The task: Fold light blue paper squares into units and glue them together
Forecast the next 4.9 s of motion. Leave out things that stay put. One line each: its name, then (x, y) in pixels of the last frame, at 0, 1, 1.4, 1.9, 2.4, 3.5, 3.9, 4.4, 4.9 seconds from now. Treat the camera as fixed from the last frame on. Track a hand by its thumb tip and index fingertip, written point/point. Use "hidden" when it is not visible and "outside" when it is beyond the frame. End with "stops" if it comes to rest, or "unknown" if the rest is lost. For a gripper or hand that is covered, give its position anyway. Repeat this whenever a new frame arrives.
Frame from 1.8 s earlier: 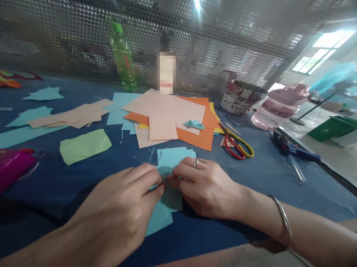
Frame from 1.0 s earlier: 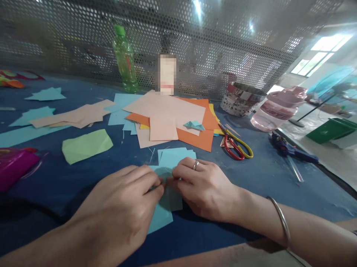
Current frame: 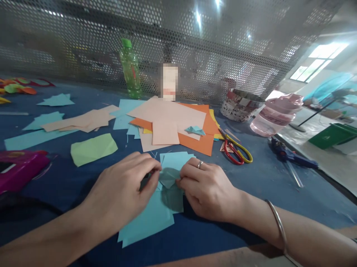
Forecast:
folded light blue paper unit: (169, 179) (165, 180) (166, 180) (167, 183) (168, 185) (170, 174) stops
dark blue hot glue gun: (286, 154) (286, 154) (286, 154) (286, 154) (286, 154) (286, 154) (284, 149) (280, 152) (328, 134)
left hand: (157, 171)/(159, 175) (169, 182)/(162, 176) (167, 181)/(163, 177) (163, 178)/(156, 189) (165, 178)/(151, 189) (167, 172)/(160, 173) (166, 163)/(162, 154) (184, 219)/(195, 209) (184, 226)/(195, 228)
right hand: (185, 181)/(184, 192) (176, 183)/(174, 180) (176, 181)/(175, 180) (170, 183)/(175, 187) (173, 183)/(179, 189) (188, 150)/(187, 152) (290, 148)/(288, 145) (288, 159)/(280, 154) (317, 147)/(307, 146)

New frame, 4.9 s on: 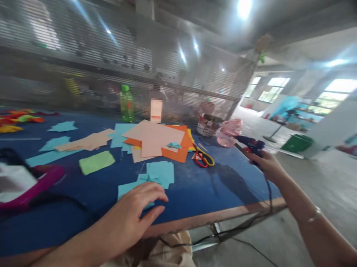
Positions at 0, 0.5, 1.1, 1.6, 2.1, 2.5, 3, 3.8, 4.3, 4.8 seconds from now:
dark blue hot glue gun: (251, 145) (251, 149) (248, 154) (271, 189) outside (275, 232) (346, 266) (285, 250) (285, 252) (298, 248)
left hand: (161, 202)/(168, 204) (184, 180)/(181, 184) (193, 169)/(191, 171) unknown
right hand: (245, 153)/(245, 153) (244, 163)/(238, 157) (245, 166)/(237, 164) (269, 208)/(252, 203) outside (267, 246)/(261, 244) (315, 261)/outside outside/(261, 262) outside/(260, 264) outside/(272, 256)

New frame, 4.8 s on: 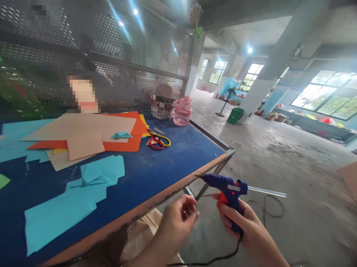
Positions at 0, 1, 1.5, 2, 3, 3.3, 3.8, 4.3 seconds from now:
folded light blue paper unit: (122, 136) (122, 136) (122, 136) (122, 136) (122, 136) (122, 136) (119, 142) (77, 149)
dark blue hot glue gun: (226, 186) (201, 154) (221, 141) (237, 147) (213, 150) (197, 148) (168, 129) (124, 128)
left hand: (202, 225)/(200, 207) (127, 131)/(125, 127) (175, 181)/(174, 183) (198, 217)/(205, 219) (139, 132)/(136, 128) (130, 135)/(128, 132) (123, 140)/(121, 136) (78, 148)/(86, 147)
right hand: (220, 203)/(213, 200) (191, 166)/(188, 168) (207, 152)/(207, 153) (220, 166)/(224, 161) (201, 161)/(200, 165) (186, 160)/(187, 164) (155, 142)/(165, 147) (110, 140)/(116, 140)

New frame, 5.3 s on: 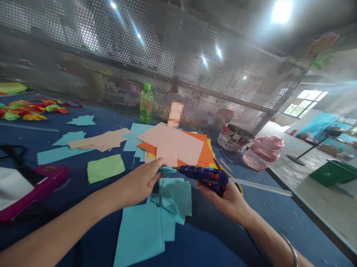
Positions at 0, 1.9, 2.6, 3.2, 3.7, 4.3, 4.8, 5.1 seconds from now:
folded light blue paper unit: (167, 170) (179, 155) (179, 155) (179, 155) (179, 155) (177, 155) (166, 162) (163, 169)
dark blue hot glue gun: (206, 177) (206, 171) (206, 171) (206, 171) (204, 167) (204, 168) (208, 161) (209, 174)
left hand: (164, 173)/(168, 171) (153, 162)/(154, 169) (151, 172)/(160, 177) (155, 162)/(158, 166) (184, 153)/(182, 146) (180, 155)/(179, 149) (173, 167)/(171, 161) (161, 173)/(168, 162)
right hand: (200, 186)/(195, 182) (205, 160)/(214, 167) (183, 123)/(175, 114) (208, 146)/(209, 150) (203, 171)/(211, 179) (203, 177)/(210, 181) (205, 178)/(210, 176) (199, 184)/(206, 194)

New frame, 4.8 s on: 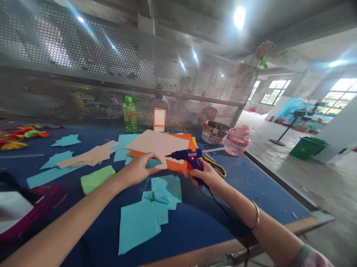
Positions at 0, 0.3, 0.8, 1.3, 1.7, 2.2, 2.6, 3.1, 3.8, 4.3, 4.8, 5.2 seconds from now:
folded light blue paper unit: (154, 163) (152, 170) (156, 176) (158, 178) (158, 178) (158, 176) (158, 175) (155, 172) (151, 167) stops
dark blue hot glue gun: (189, 156) (191, 166) (186, 180) (185, 181) (184, 180) (185, 179) (186, 178) (188, 175) (207, 155) (210, 161) (226, 161) (238, 168)
left hand: (162, 167)/(160, 162) (152, 175)/(157, 164) (154, 182)/(163, 172) (155, 184)/(163, 172) (156, 183)/(165, 173) (156, 182)/(163, 171) (155, 180)/(162, 170) (153, 174)/(159, 166) (153, 170)/(155, 165) stops
right hand: (188, 170)/(193, 167) (184, 176)/(192, 183) (183, 185)/(190, 190) (182, 185)/(190, 190) (182, 184)/(190, 188) (183, 183)/(190, 187) (184, 182)/(190, 186) (186, 179)/(191, 183) (204, 161)/(208, 165) (210, 166)/(216, 174) (227, 163)/(231, 172) (242, 169)/(247, 179)

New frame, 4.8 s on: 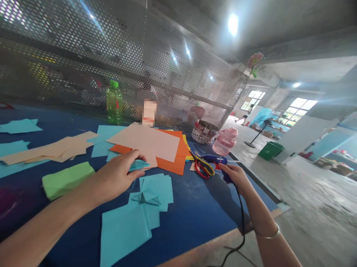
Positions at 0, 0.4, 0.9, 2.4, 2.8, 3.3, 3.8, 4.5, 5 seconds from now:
folded light blue paper unit: (146, 198) (146, 198) (146, 198) (156, 175) (155, 177) (154, 179) stops
folded light blue paper unit: (139, 165) (138, 166) (140, 168) (139, 178) stops
dark blue hot glue gun: (216, 161) (226, 168) (228, 172) stops
left hand: (144, 168)/(143, 164) (145, 169)/(145, 164) (143, 174)/(146, 165) (151, 191)/(149, 183) (154, 190)/(148, 183) (155, 191)/(148, 181) (155, 187)/(148, 181) (156, 185)/(148, 182) (157, 184)/(146, 184)
right hand: (217, 163)/(219, 172) (229, 168)/(232, 178) (158, 191)/(161, 189) (159, 174)/(161, 176) (158, 177)/(160, 178) (157, 179)/(159, 181) (157, 180)/(158, 182) (158, 182)/(158, 184) (158, 183)/(158, 185)

